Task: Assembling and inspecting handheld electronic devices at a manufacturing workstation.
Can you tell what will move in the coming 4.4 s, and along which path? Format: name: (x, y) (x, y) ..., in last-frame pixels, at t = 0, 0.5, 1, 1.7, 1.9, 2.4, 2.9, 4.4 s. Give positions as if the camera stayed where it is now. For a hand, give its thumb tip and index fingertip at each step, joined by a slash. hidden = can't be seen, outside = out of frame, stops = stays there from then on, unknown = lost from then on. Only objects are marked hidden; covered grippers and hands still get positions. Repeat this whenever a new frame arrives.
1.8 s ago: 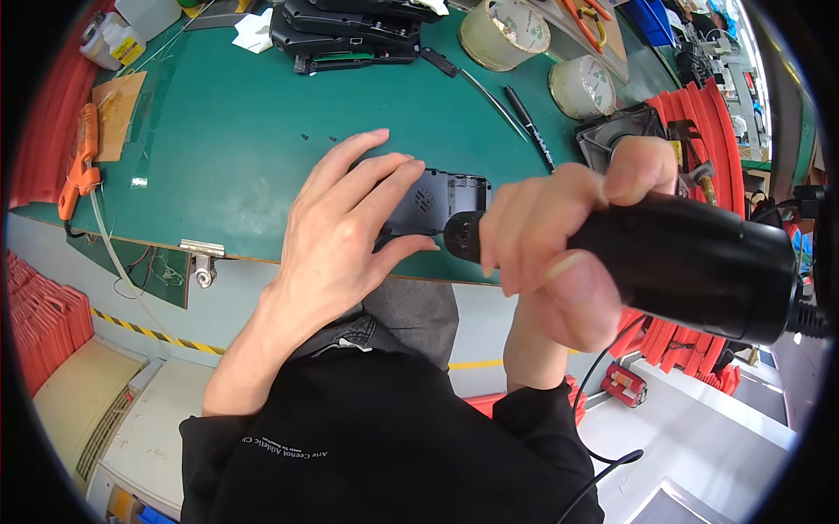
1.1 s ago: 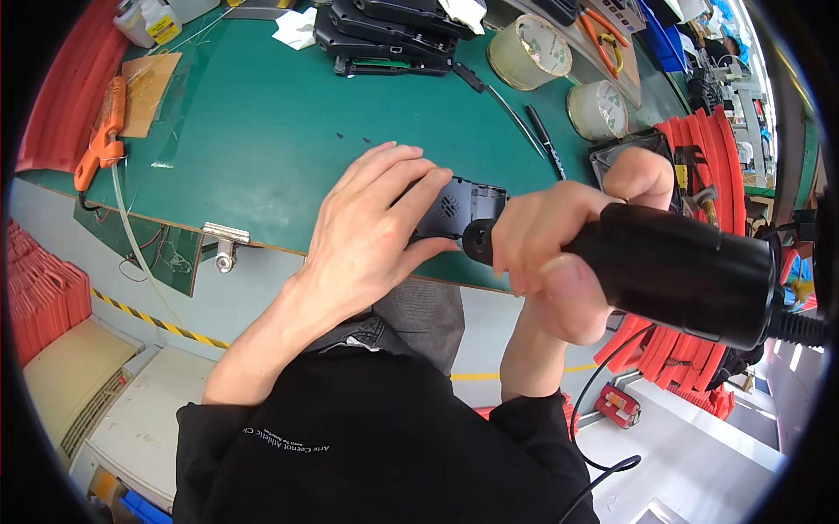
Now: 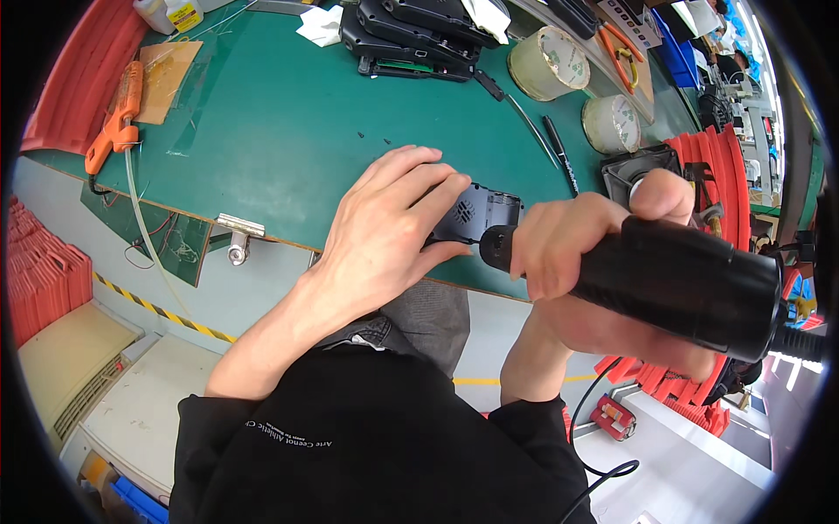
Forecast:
black handheld electronic device: (469, 211) (469, 211) (465, 214) (454, 219) (454, 219) (454, 219) (470, 213) (468, 213)
black electric screwdriver: (645, 275) (640, 278) (620, 125) (640, 241) (638, 245) (633, 239) (679, 242) (677, 225)
small black screw: (387, 141) (387, 141) (387, 141) (453, 202) (444, 202) (438, 202) (525, 200) hidden
left hand: (443, 246)/(463, 182) (444, 246)/(464, 182) (449, 247)/(463, 183) (431, 207)/(432, 177) (431, 208)/(435, 188) (426, 213)/(432, 200) (455, 248)/(458, 173) (449, 249)/(462, 177)
right hand: (707, 349)/(641, 192) (539, 282)/(631, 204) (623, 93)/(628, 35) (720, 282)/(729, 192) (710, 287)/(721, 189) (704, 279)/(716, 181) (695, 238)/(724, 189) (716, 224)/(730, 141)

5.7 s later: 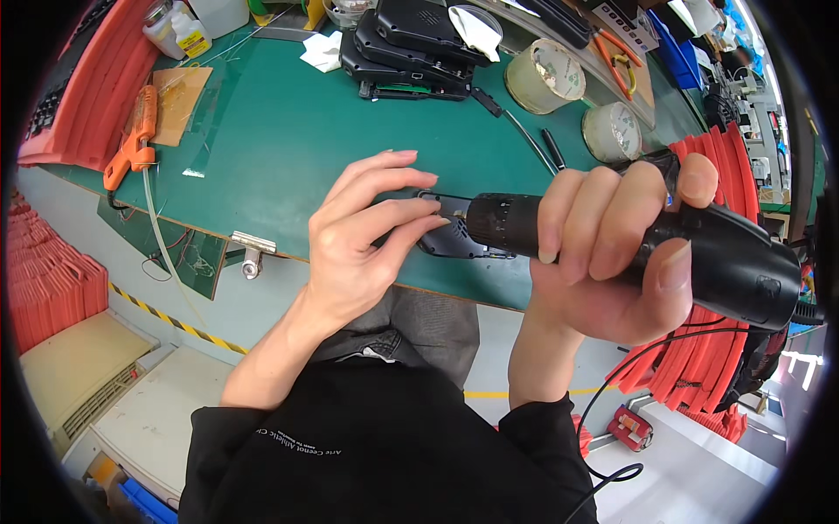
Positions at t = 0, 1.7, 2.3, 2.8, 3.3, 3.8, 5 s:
black handheld electronic device: (456, 236) (469, 230) (467, 227) (471, 230) (466, 229) (457, 236) (476, 260)
black electric screwdriver: (636, 246) (666, 280) (671, 268) (669, 116) (666, 116) (640, 78) (640, 78)
small black screw: (440, 214) (531, 247) hidden hidden hidden hidden hidden
left hand: (426, 226)/(426, 209) (451, 263)/(453, 197) (448, 263)/(452, 193) (453, 263)/(463, 194) (452, 266)/(441, 200) (446, 268)/(432, 210) (429, 251)/(446, 209)
right hand: (688, 281)/(700, 184) (614, 252)/(664, 213) (639, 279)/(672, 199) (643, 63)/(656, 74) (655, 74)/(666, 92) (522, 248)/(538, 206) (511, 279)/(531, 245)

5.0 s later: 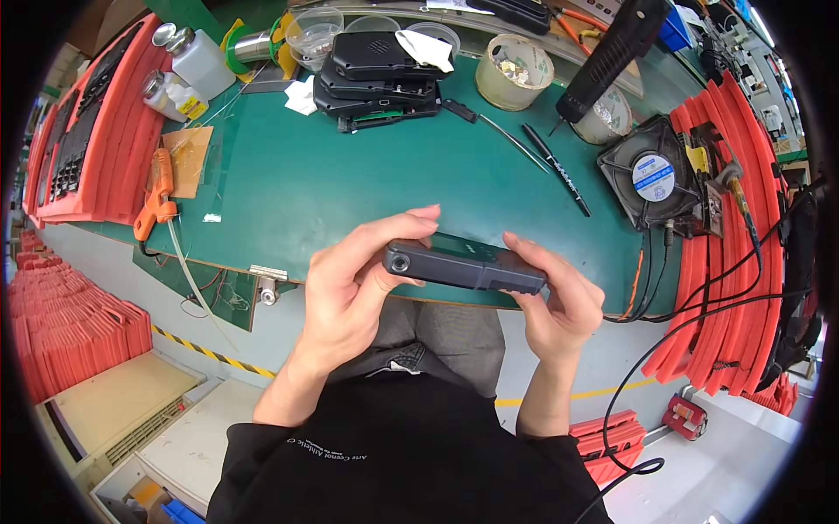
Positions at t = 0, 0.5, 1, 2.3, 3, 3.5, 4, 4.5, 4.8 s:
black handheld electronic device: (465, 265) (424, 239) (400, 223) (421, 231) (568, 187) (710, 143) (736, 122) (544, 187) (536, 177)
left hand: (413, 261)/(423, 220) (406, 242)/(424, 188) (416, 236)/(401, 169) (445, 273)/(435, 198) (417, 273)/(414, 296) (383, 285)/(375, 297) (383, 285)/(379, 292) (381, 276)/(373, 285) (385, 282)/(379, 289)
right hand: (511, 279)/(523, 242) (480, 289)/(484, 265) (449, 294)/(457, 277) (433, 286)/(426, 274) (559, 252)/(562, 234) (707, 210)/(714, 201) (720, 199)/(725, 192) (544, 244)/(579, 223) (540, 255)/(569, 230)

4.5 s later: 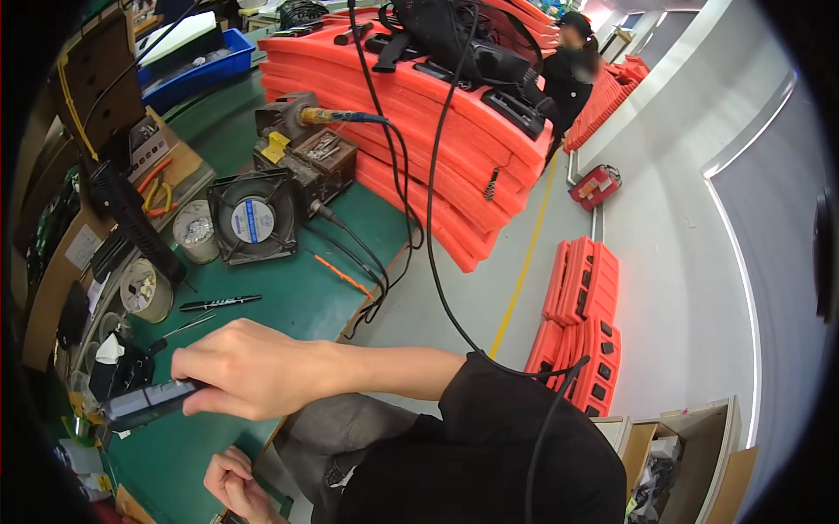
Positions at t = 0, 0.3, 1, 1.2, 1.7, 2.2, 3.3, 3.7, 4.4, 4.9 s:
black handheld electronic device: (157, 400) (154, 398) (173, 375) (209, 358) (214, 335) stops
left hand: (236, 470)/(243, 477) (240, 471)/(245, 477) (246, 473)/(255, 478) (256, 473)/(265, 475) (261, 460)/(268, 460) stops
right hand: (195, 408)/(194, 375) (203, 413)/(200, 380) (217, 388)/(215, 367) (237, 371)/(238, 354) (246, 346)/(245, 340) stops

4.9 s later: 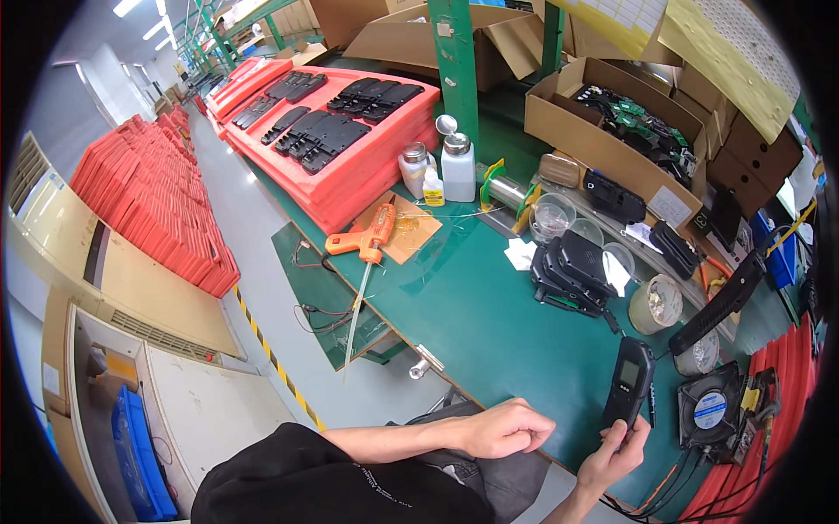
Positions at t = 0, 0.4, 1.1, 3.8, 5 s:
right hand: (623, 421)/(624, 417) (622, 422)/(624, 418) (624, 421)/(625, 417) (602, 416)/(614, 417) (620, 421)/(630, 416)

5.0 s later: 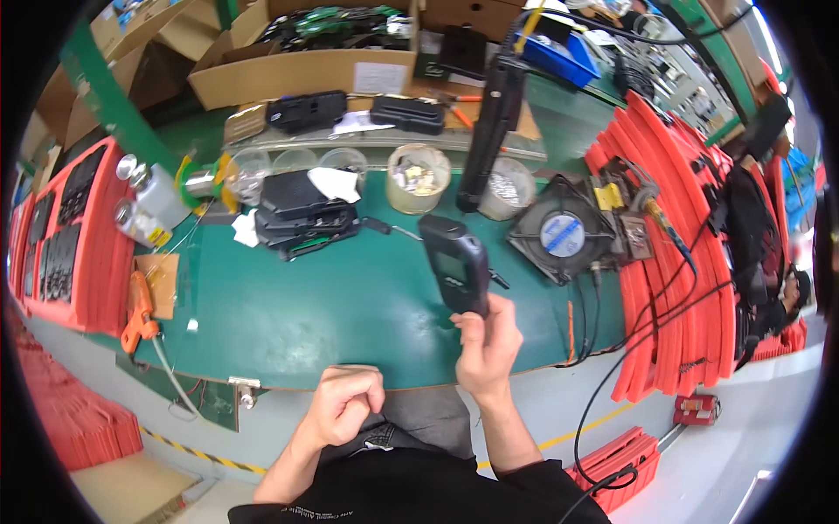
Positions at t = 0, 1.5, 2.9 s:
left hand: (358, 403)/(363, 408) (51, 236)/(37, 242) unknown
right hand: (461, 313)/(469, 299) (476, 301)/(472, 292) unknown

